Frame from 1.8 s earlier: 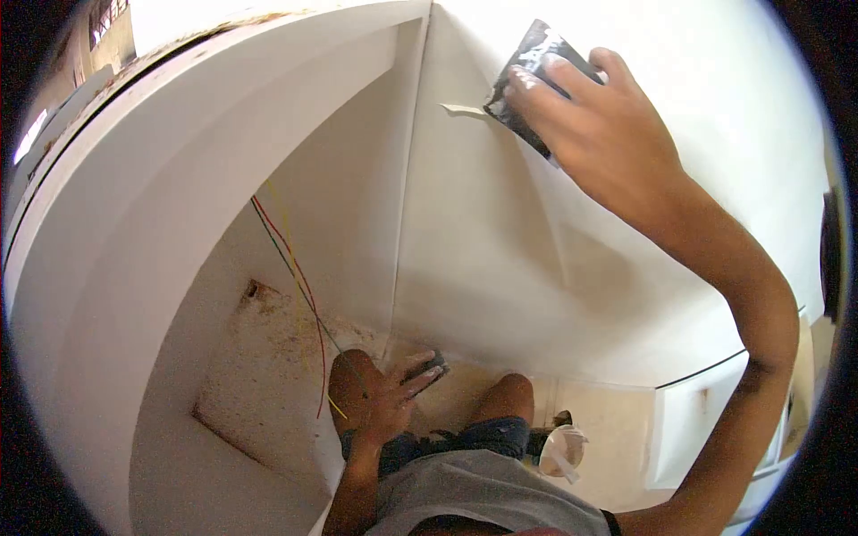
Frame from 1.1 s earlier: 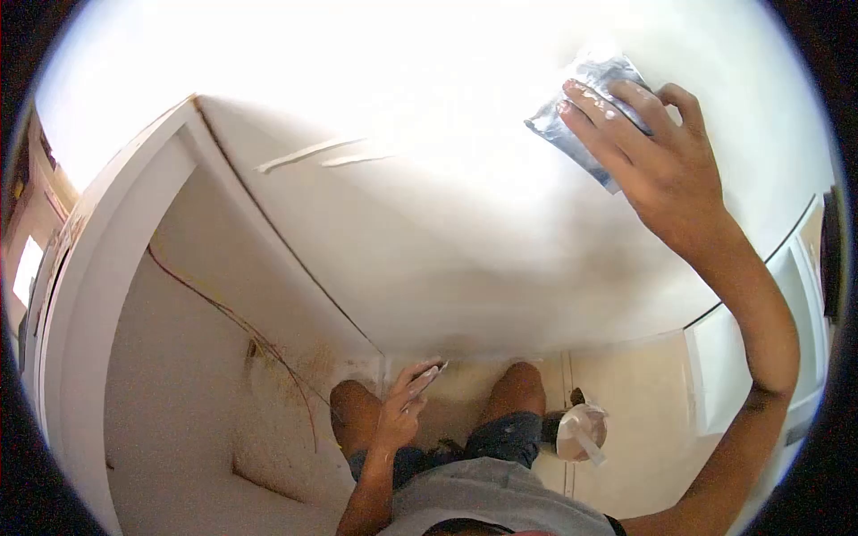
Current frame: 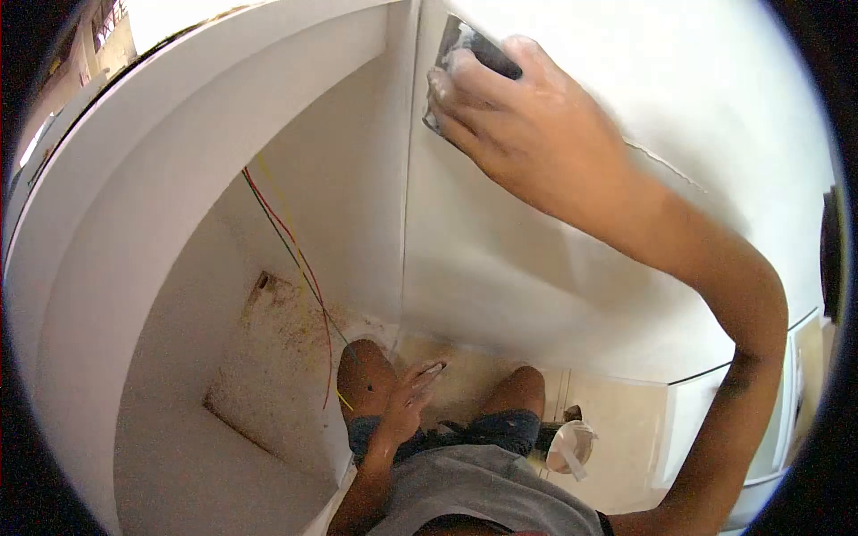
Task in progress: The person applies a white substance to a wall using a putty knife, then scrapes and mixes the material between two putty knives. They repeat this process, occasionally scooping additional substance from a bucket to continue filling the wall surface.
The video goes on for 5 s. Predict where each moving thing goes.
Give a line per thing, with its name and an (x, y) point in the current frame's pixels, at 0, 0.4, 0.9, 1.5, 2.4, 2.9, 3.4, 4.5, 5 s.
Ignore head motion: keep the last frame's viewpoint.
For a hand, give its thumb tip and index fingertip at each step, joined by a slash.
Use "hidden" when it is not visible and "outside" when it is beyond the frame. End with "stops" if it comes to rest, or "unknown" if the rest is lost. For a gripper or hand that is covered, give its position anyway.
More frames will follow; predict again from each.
wide dark metal putty knife: (466, 70) (478, 82) (682, 201) (733, 263) (598, 365) (544, 370) (465, 155) (597, 240) (683, 270)
smaller gray metal putty knife: (426, 379) (427, 371) (474, 368) (508, 373) (546, 394) (490, 352) (462, 407) (497, 400) (528, 391)
left hand: (430, 397)/(437, 369) (422, 390)/(430, 362) (467, 390)/(480, 362) (500, 386)/(501, 370) (528, 364)/(545, 363) (485, 401)/(519, 377) (451, 428)/(473, 407) (481, 414)/(511, 401) (514, 408)/(540, 395)
right hand: (478, 131)/(467, 109) (494, 160)/(501, 148) (680, 228)/(669, 196) (727, 280)/(732, 259) (580, 399)/(601, 362) (551, 379)/(549, 362) (484, 192)/(452, 157) (597, 268)/(593, 244) (678, 290)/(679, 267)

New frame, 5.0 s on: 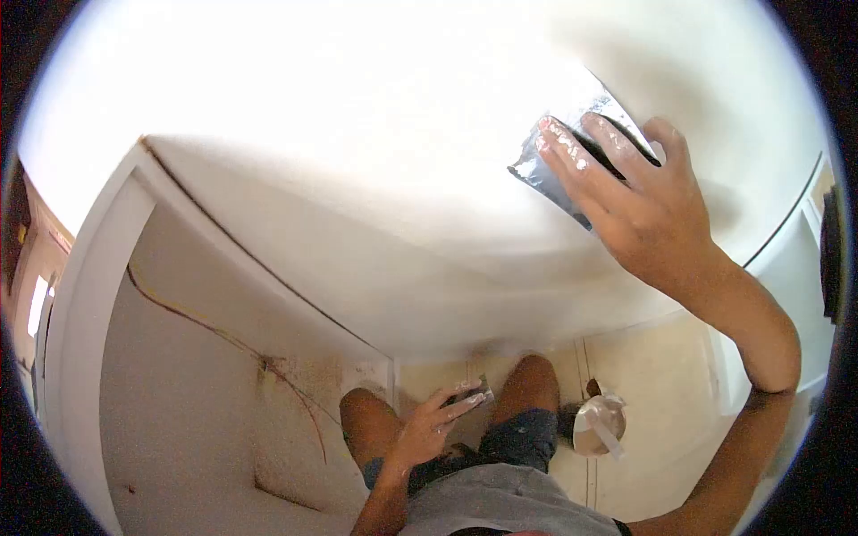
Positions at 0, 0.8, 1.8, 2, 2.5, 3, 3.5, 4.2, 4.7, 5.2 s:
wide dark metal putty knife: (579, 150) (669, 202) (652, 162) (493, 163) (301, 264) (417, 468) (454, 451) (416, 459) (462, 438) (439, 494)
smaller gray metal putty knife: (466, 395) (502, 381) (353, 454) (330, 458) (319, 459) (384, 470) (410, 481) (396, 482) (425, 489) (382, 471)
left hand: (456, 418)/(479, 398) (466, 367)/(490, 356) (316, 445)/(335, 427) (297, 453)/(312, 436) (285, 464)/(298, 438) (346, 456)/(370, 441) (371, 461)/(391, 449) (341, 466)/(367, 453) (369, 468)/(387, 454) (354, 466)/(370, 452)
right hand: (590, 188)/(565, 148) (668, 234)/(674, 183) (634, 193)/(660, 156) (470, 208)/(514, 152) (318, 292)/(318, 237) (411, 487)/(399, 469) (451, 467)/(433, 456) (416, 471)/(415, 450) (465, 455)/(457, 449) (440, 511)/(464, 491)

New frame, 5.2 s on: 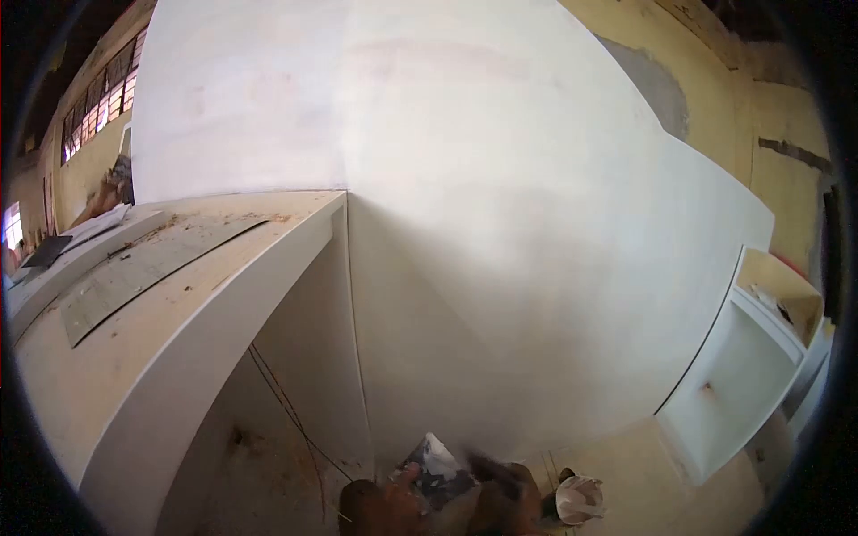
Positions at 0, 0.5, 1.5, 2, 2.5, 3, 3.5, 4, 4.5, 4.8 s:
wide dark metal putty knife: (491, 470) (507, 500) (481, 480) (485, 470) (485, 464) (473, 479) (542, 464) (504, 452) (510, 432) (510, 455)
smaller gray metal putty knife: (436, 473) (430, 470) (433, 463) (446, 470) (442, 482) (437, 462) (456, 453) (460, 447) (456, 445) (490, 437)
left hand: (419, 463)/(421, 464) (418, 467)/(414, 468) (421, 474)/(409, 460) (448, 482)/(442, 462) (451, 484)/(445, 467) (427, 462)/(442, 458) (457, 464)/(445, 464) (456, 458)/(453, 447) (459, 444)/(460, 434) (485, 432)/(502, 436)
right hand: (495, 479)/(506, 469) (506, 471)/(484, 469) (486, 483)/(482, 477) (490, 471)/(481, 472) (490, 462)/(486, 465) (473, 493)/(475, 473) (550, 457)/(547, 452) (511, 440)/(503, 444) (515, 431)/(509, 432) (504, 474)/(512, 445)

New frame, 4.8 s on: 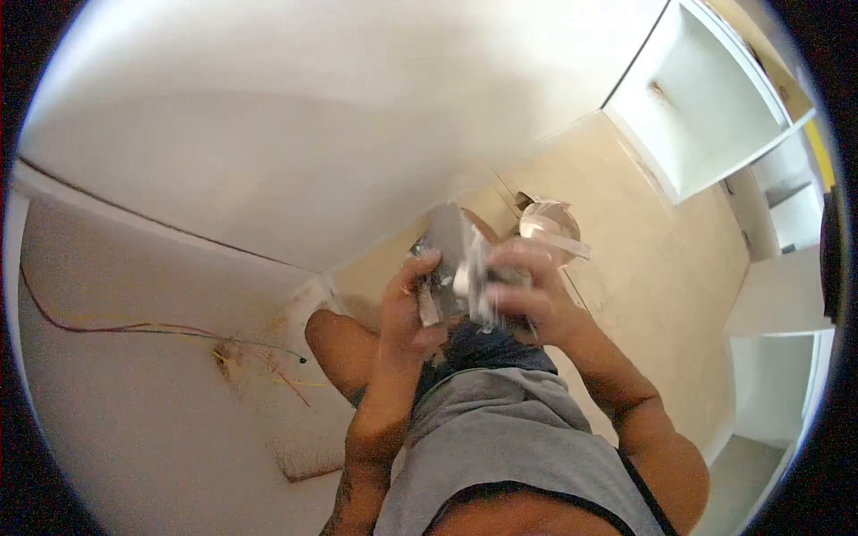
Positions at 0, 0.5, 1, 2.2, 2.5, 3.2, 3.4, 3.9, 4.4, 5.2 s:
wide dark metal putty knife: (488, 281) (563, 257) (574, 255) (568, 225) (560, 238) (552, 234) (558, 224) (560, 241) (581, 246) (571, 254)
smaller gray metal putty knife: (444, 257) (526, 239) (495, 252) (402, 286) (402, 287) (469, 351) (469, 349) (470, 356) (471, 353) (455, 335)
left hand: (434, 258)/(460, 244) (524, 243)/(517, 227) (488, 256)/(479, 240) (386, 291)/(394, 287) (389, 290)/(396, 288) (472, 336)/(474, 316) (472, 337)/(465, 330) (473, 342)/(468, 321) (461, 333)/(455, 339) (437, 316)/(441, 321)
right hand: (493, 309)/(485, 270) (564, 275)/(566, 237) (575, 255)/(576, 252) (571, 233)/(572, 226) (567, 244)/(567, 237) (554, 246)/(553, 236) (564, 232)/(567, 229) (562, 244)/(562, 235) (586, 248)/(585, 243) (583, 261)/(580, 251)

